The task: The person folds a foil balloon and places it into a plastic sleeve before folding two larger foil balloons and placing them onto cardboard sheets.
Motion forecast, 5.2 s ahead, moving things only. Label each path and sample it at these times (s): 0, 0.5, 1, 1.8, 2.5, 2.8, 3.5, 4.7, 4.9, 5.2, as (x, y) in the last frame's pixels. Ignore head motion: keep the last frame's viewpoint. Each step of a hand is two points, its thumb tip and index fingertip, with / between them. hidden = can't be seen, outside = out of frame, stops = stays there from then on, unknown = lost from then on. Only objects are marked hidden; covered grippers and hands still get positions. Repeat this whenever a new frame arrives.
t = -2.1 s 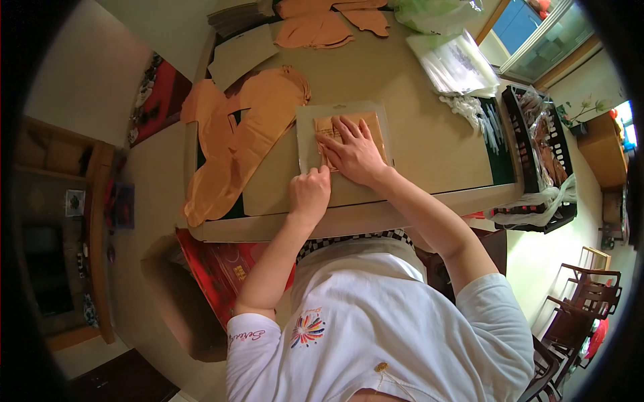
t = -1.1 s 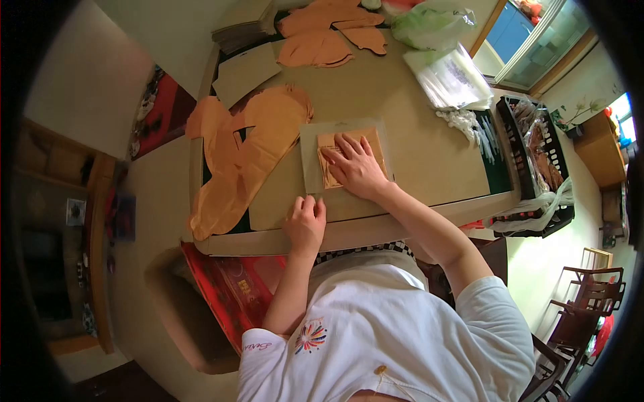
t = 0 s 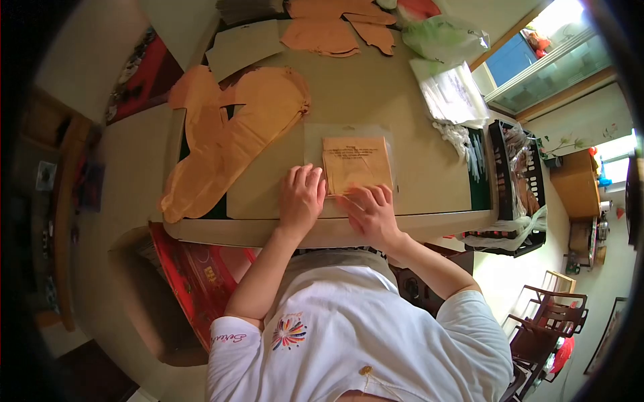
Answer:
left hand: (322, 184)/(319, 169) (318, 194)/(325, 181) (315, 190)/(318, 163) (314, 186)/(320, 161) (313, 186)/(325, 158) (315, 189)/(331, 163) (316, 185)/(328, 154) (315, 185)/(329, 161) (321, 181)/(327, 156) (314, 187)/(331, 161)
right hand: (351, 212)/(341, 198) (346, 198)/(340, 174) (348, 199)/(335, 181) (348, 171)/(341, 155) (349, 174)/(339, 155) (348, 175)/(339, 155) (349, 173)/(339, 153) (343, 172)/(338, 151) stops

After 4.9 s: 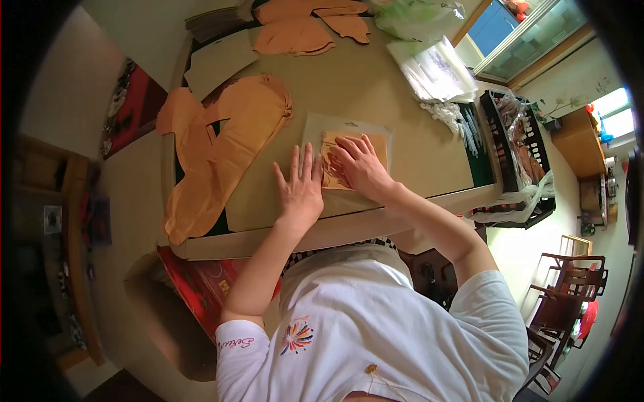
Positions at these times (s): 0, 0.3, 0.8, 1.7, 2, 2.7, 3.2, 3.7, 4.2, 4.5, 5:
left hand: (315, 181)/(317, 155) (309, 188)/(321, 161) (311, 188)/(324, 170) (327, 190)/(328, 171) (325, 194)/(329, 170) (322, 195)/(327, 173) (317, 199)/(326, 180) (321, 203)/(328, 183) (328, 207)/(332, 186) stops
right hand: (336, 170)/(331, 146) (336, 172)/(330, 150) (336, 171)/(326, 153) (342, 173)/(327, 159) (347, 151)/(329, 140) (343, 165)/(327, 147) (337, 164)/(327, 148) (341, 161)/(327, 148) (333, 160)/(321, 151) (331, 156)/(318, 145) (332, 142)/(324, 126)

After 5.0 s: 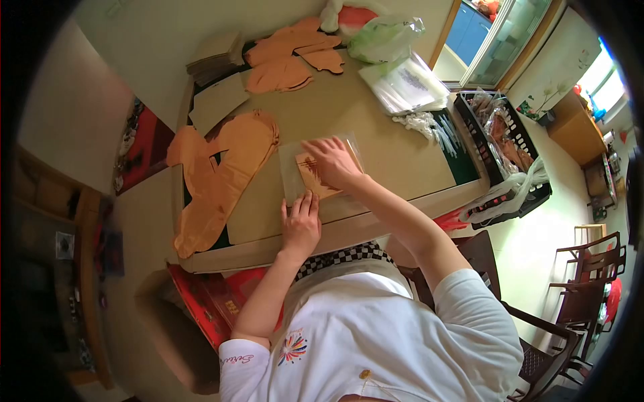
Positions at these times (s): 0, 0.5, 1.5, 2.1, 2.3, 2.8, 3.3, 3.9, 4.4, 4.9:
left hand: (315, 214)/(315, 195) (315, 207)/(315, 190) (303, 210)/(303, 184) (305, 206)/(299, 191) (306, 205)/(299, 192) (332, 197)/(331, 188) (362, 191)/(359, 190) (358, 190)/(357, 191) (169, 184)/(168, 181) (146, 175)/(143, 174)
right hand: (312, 160)/(304, 147) (362, 202)/(357, 195) (349, 215)/(334, 197) (358, 206)/(349, 191) (376, 193)/(375, 182) (369, 180)/(376, 180) (366, 180)/(367, 183) (368, 176)/(370, 180) (373, 182)/(370, 180) (372, 200)/(364, 186)

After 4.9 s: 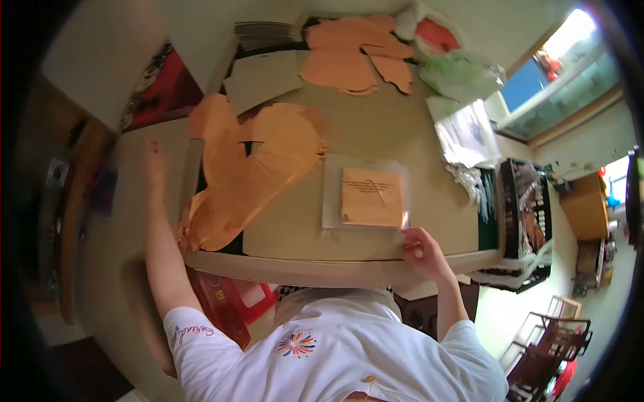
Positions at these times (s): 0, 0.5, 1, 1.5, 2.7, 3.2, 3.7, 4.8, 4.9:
clear plastic sleeve with folded foil balloon: (367, 195) (369, 195) (369, 192) (368, 190) (370, 197) (359, 234) (141, 291) hidden hidden
left hand: (159, 143)/(155, 140) (340, 239)/(341, 224) (335, 221)/(333, 220) (331, 217)/(331, 213) (323, 221)/(331, 214) (366, 212)/(368, 198) (122, 304)/(124, 297) (234, 231)/(228, 213) (249, 223)/(243, 204)
right hand: (405, 252)/(404, 236) (405, 233)/(408, 227) (403, 219)/(406, 217) (404, 214)/(408, 210) (410, 190)/(416, 185) (408, 222)/(410, 221) (383, 208)/(377, 208) (316, 113)/(324, 103) (313, 118)/(318, 109)

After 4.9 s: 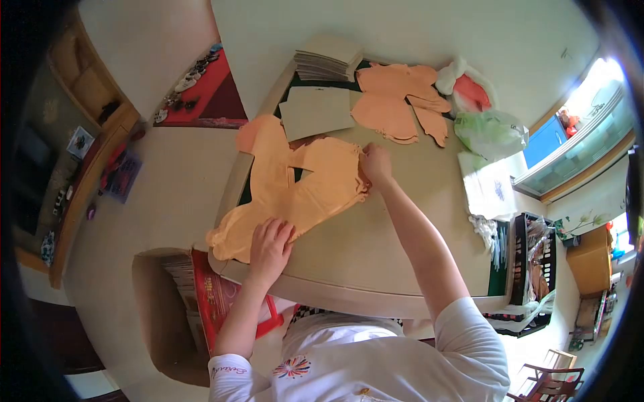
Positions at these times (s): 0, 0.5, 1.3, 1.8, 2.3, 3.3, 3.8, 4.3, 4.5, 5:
rose-gold number 4 foil balloon: (299, 192) (297, 191) (299, 191) (306, 193) (382, 199) (400, 209) (358, 195) stops
rose-gold cone-shaped foil balloon: (431, 123) (431, 123) (431, 123) (431, 123) (431, 123) (431, 123) (428, 120) (427, 127) (426, 123) (452, 84)
left hand: (290, 243)/(290, 225) (291, 238)/(291, 223) (294, 222)/(292, 215) (292, 217)/(291, 210) (335, 227)/(342, 217) (356, 186)/(366, 179) (391, 120)/(388, 109) (405, 128)/(396, 118) (409, 128)/(403, 118) (430, 141)/(432, 130)
right hand: (359, 158)/(364, 150) (322, 129)/(321, 115) (342, 148)/(348, 149) (344, 145)/(347, 147) (433, 237)/(434, 244) (439, 185)/(441, 177) (426, 127)/(434, 120) (429, 120)/(431, 122) (433, 117)/(435, 119) (482, 77)/(482, 81)

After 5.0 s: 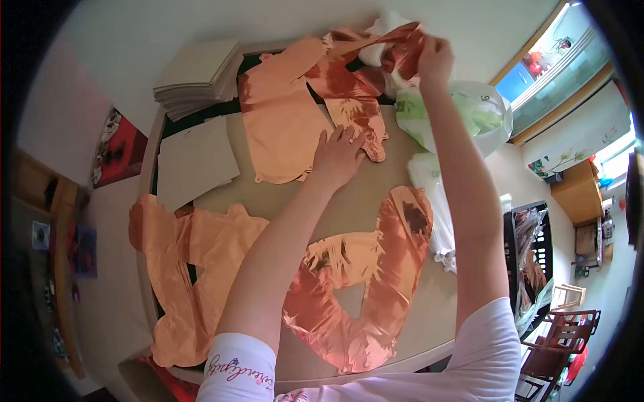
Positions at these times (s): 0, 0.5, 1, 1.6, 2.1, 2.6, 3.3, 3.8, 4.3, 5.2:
rose-gold cone-shaped foil balloon: (377, 55) (408, 168) (357, 282) (350, 288) (348, 280) (337, 278) stops
rose-gold wide lobed foil balloon: (282, 121) (282, 121) (282, 121) (282, 121) (282, 121) (282, 121) (283, 114) (285, 112) (284, 113) (287, 97)
left hand: (360, 155)/(360, 135) (352, 288)/(354, 263) (311, 344)/(309, 322) (322, 347)/(330, 329) (345, 346)/(347, 322) (277, 187)/(283, 170) (270, 147)/(268, 143) (291, 161)/(290, 160) (291, 162)/(286, 160) (288, 153)/(286, 135)
right hand: (428, 34)/(428, 39) (400, 204)/(404, 200) (340, 355)/(344, 350) (390, 301)/(400, 282) (386, 300)/(395, 279) (315, 180)/(309, 155) (317, 171)/(316, 159) (308, 160)/(310, 159) (306, 142)/(303, 132) (339, 44)/(340, 39)

